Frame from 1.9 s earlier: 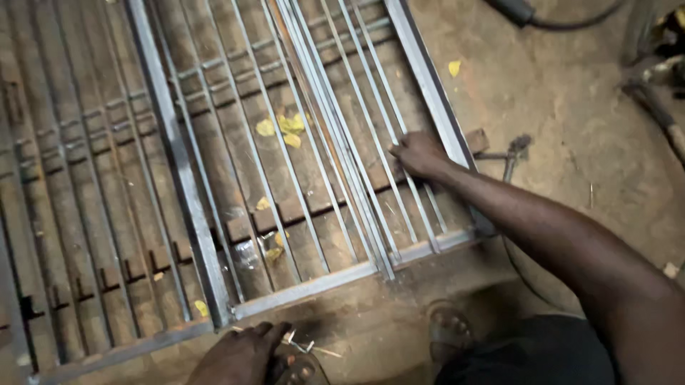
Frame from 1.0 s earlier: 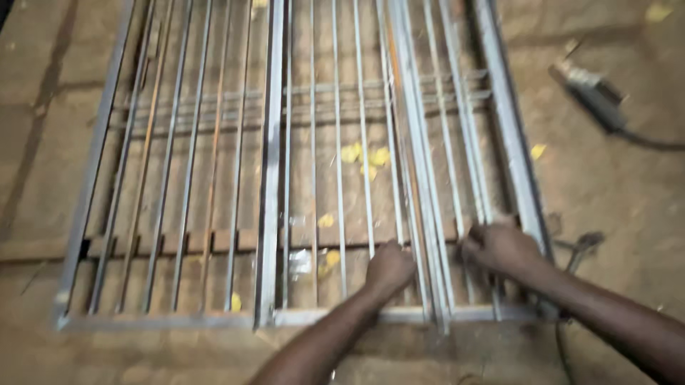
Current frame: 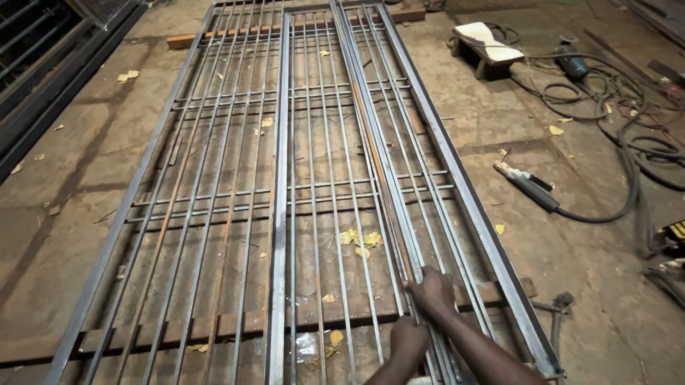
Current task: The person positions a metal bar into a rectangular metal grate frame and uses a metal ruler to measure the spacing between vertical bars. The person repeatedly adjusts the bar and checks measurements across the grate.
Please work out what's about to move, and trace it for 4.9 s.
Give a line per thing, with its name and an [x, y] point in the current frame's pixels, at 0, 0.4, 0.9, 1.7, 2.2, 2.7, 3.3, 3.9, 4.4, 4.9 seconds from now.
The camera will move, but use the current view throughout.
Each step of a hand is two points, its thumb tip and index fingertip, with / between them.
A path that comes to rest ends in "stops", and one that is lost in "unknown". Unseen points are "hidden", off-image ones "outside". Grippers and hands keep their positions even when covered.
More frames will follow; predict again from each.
rusty metal bar: [381, 171] [386, 200] [372, 216] [339, 188] [331, 205] [322, 224] [317, 228] [317, 239] [311, 226] [311, 226]
gray metal bar: [387, 171] [392, 203] [377, 223] [348, 190] [338, 207] [342, 222] [342, 226] [335, 227] stops
rusty metal bar: hidden hidden hidden [385, 223] [385, 223] [385, 223] [385, 223] [385, 223] [385, 223] [388, 244]
gray metal bar: [398, 171] [400, 194] [400, 215] [409, 226] stops
gray metal bar: [395, 171] [397, 194] [397, 216] [406, 226] stops
gray metal bar: [392, 171] [394, 197] [394, 220] [403, 227] stops
left hand: [423, 322]/[418, 325] [426, 309]/[423, 332] [410, 310]/[395, 322] [360, 298]/[354, 302] [352, 301]/[359, 307] [335, 303]/[342, 307] [329, 315]/[326, 329] [334, 303]/[321, 299] [390, 314]/[382, 315] [383, 300]/[384, 311]
right hand: [406, 283]/[424, 272] [412, 281]/[421, 278] [408, 262]/[421, 252] [343, 263]/[344, 272] [344, 279]/[346, 280] [352, 299]/[358, 291] [349, 316]/[353, 307] [346, 309]/[363, 313] [402, 297]/[414, 282] [406, 300]/[407, 300]

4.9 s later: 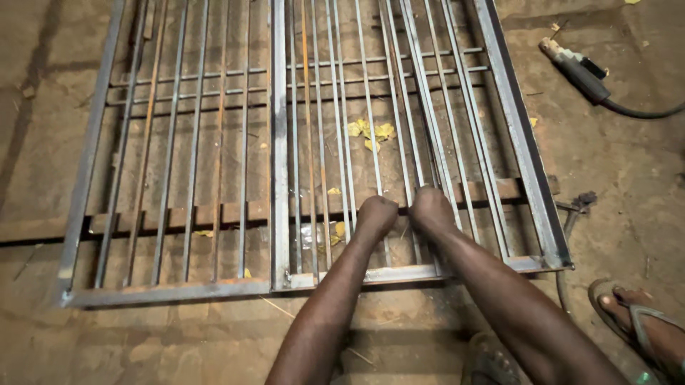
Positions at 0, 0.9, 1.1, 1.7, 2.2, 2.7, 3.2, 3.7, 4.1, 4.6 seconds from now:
rusty metal bar: [407, 118] [354, 98] [355, 99] [349, 105] [374, 92] stops
gray metal bar: [422, 118] [392, 104] [391, 105] [381, 107] [405, 90] stops
gray metal bar: [435, 118] [435, 118] [435, 118] [435, 118] [435, 118] [432, 92] [437, 98] [469, 99] stops
gray metal bar: [431, 118] [431, 118] [431, 118] [431, 118] [431, 118] [428, 92] [409, 91] [410, 98] [419, 92] [420, 98]
gray metal bar: [428, 118] [428, 118] [428, 118] [428, 118] [428, 118] [424, 91] [404, 90] [405, 97] [414, 91] [415, 96]
left hand: [394, 202]/[394, 212] [359, 183]/[372, 188] [375, 183]/[383, 198] [367, 201]/[360, 205] [370, 196]/[366, 201] [455, 231]/[442, 240] [415, 232]/[405, 233] stops
right hand: [419, 203]/[420, 204] [395, 166]/[394, 178] [400, 172]/[381, 184] [386, 192]/[395, 188] [387, 191]/[401, 196] [441, 222]/[448, 230] [435, 205]/[434, 226] [456, 192]/[449, 215] [454, 199]/[461, 211] [453, 200]/[451, 221]

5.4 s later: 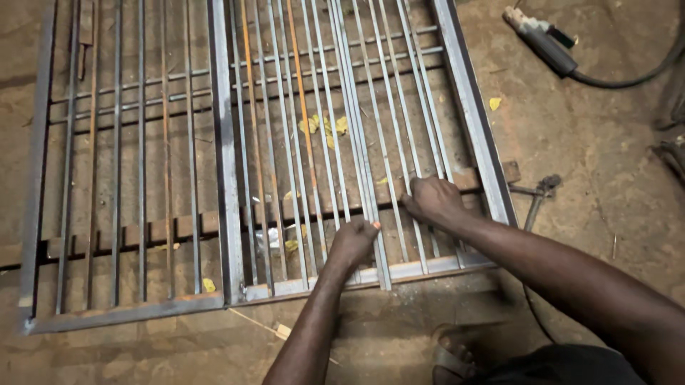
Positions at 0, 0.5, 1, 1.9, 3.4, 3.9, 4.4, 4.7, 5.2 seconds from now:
gray metal bar: [426, 112] [426, 112] [426, 112] [426, 112] [426, 112] [426, 112] [456, 98] [453, 94] [455, 91]
gray metal bar: [395, 123] [450, 70] stops
gray metal bar: [359, 128] [363, 113] [378, 132] [386, 164] [447, 57] stops
gray metal bar: [352, 128] [351, 114] [349, 134] [364, 165] [439, 49] stops
left hand: [379, 224]/[374, 239] [374, 223]/[373, 227] [382, 226]/[372, 238] [386, 220]/[371, 229] [272, 202]/[259, 188] [309, 229]/[307, 208] [314, 248]/[323, 226] [316, 252]/[317, 234] [307, 247]/[318, 228]
right hand: [404, 197]/[416, 193] [383, 215]/[378, 229] [392, 211]/[406, 232] [398, 235]/[420, 242] outside [501, 204]/[503, 195] [468, 223]/[484, 223] [469, 224]/[482, 222] [474, 222]/[485, 224]

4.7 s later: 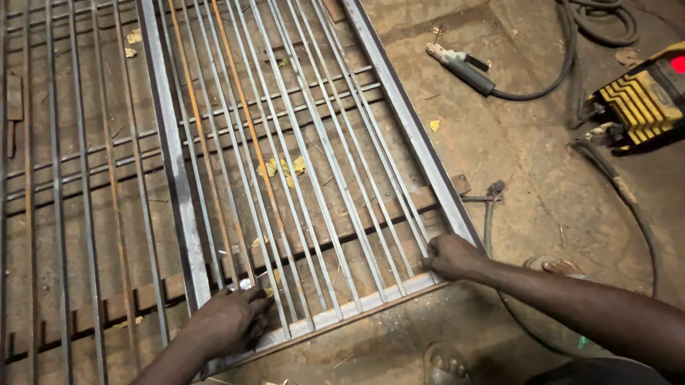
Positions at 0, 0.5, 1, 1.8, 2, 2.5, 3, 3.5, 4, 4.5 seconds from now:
gray metal bar: [377, 144] [381, 137] [381, 128] [350, 84] stops
tape measure with white blade: hidden hidden hidden hidden hidden hidden [666, 189] [433, 242] [387, 298] [285, 244]
left hand: [263, 325]/[264, 302] [251, 322]/[264, 295] [259, 308]/[269, 287] [389, 176]/[378, 150] [431, 122]/[444, 100] [654, 36]/outside outside/[681, 157] [454, 247]/[430, 237] [398, 312]/[384, 292] [296, 235]/[279, 245]
right hand: [423, 262]/[435, 258] [427, 260]/[439, 259] [441, 267]/[446, 263] [545, 129]/[508, 122] [609, 124]/[555, 100] outside outside/[651, 158] [458, 229]/[430, 242] [405, 287]/[398, 284] [483, 199]/[480, 200]

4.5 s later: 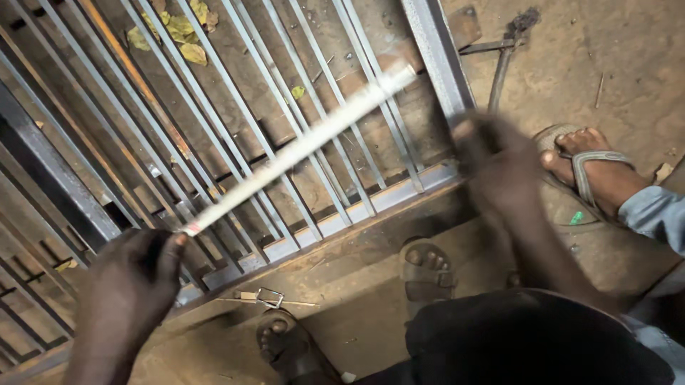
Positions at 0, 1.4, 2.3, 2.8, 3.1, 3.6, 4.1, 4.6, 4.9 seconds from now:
gray metal bar: [377, 91] [383, 91] [391, 95] [389, 94] [386, 93] [382, 96] [392, 107] [382, 99] [382, 99]
tape measure with white blade: [171, 246] [232, 234] [231, 229] [230, 232] [229, 233] [220, 232] [169, 254] [206, 242] [214, 239]
left hand: [181, 235]/[169, 241] [235, 225]/[218, 214] [233, 217]/[225, 212] [235, 218]/[228, 211] [235, 218]/[228, 211] [226, 221]/[213, 213] [176, 250]/[167, 241] [209, 240]/[199, 224] [214, 241]/[200, 226]
right hand: [460, 129]/[458, 122] [406, 185]/[415, 167] [410, 180]/[418, 174] [415, 174]/[424, 165] [408, 176]/[420, 175] [408, 178]/[417, 163] [418, 174]/[430, 170] [375, 167]/[372, 147] [380, 137]/[376, 115]

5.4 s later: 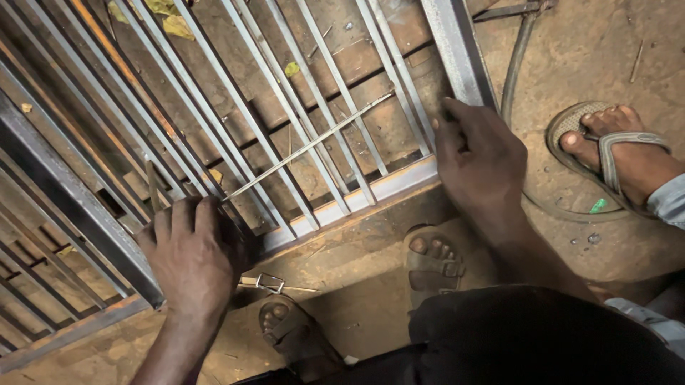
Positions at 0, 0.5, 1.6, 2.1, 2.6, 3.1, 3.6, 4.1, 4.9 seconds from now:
gray metal bar: [404, 75] [410, 73] [404, 80] [400, 81] [400, 81] [400, 80] [399, 78] [397, 79] outside
tape measure with white blade: [223, 221] [232, 228] [254, 207] [255, 208] [256, 208] [254, 206] [256, 207] [255, 208] [188, 217]
left hand: [201, 236]/[201, 201] [233, 223]/[220, 205] [251, 201]/[240, 186] [256, 204]/[242, 183] [256, 207]/[242, 185] [254, 206]/[240, 184] [257, 204]/[242, 180] [257, 205]/[244, 186] [190, 211]/[181, 199]
right hand: [443, 122]/[449, 103] [434, 160]/[446, 154] [425, 161]/[435, 147] [424, 165]/[433, 154] [422, 168]/[437, 151] [422, 169]/[437, 152] [424, 167]/[439, 155] [425, 162]/[440, 152] [355, 172]/[367, 150]

